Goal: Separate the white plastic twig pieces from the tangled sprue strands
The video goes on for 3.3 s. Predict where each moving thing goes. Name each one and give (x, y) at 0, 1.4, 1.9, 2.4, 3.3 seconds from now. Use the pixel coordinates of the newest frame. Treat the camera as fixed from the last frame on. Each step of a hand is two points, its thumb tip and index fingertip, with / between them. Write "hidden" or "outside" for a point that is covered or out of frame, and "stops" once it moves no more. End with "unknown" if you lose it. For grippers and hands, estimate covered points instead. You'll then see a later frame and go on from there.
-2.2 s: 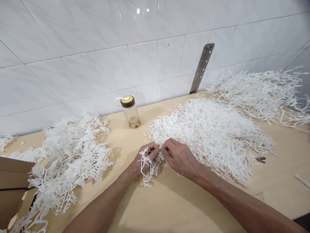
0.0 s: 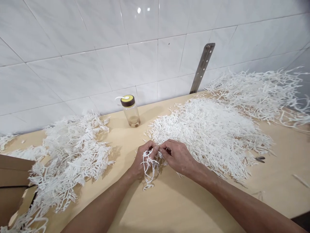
tangled white plastic sprue with twigs: (151, 168) (150, 165) (150, 163) (152, 166) (146, 158)
left hand: (160, 147)/(156, 153) (158, 145)/(155, 151) (159, 144)/(156, 149) (160, 146)/(157, 151) (152, 140)/(148, 145)
right hand: (162, 149)/(162, 153) (161, 150)/(160, 154) (159, 149)/(162, 153) (160, 151)/(163, 154) (160, 157)/(160, 159)

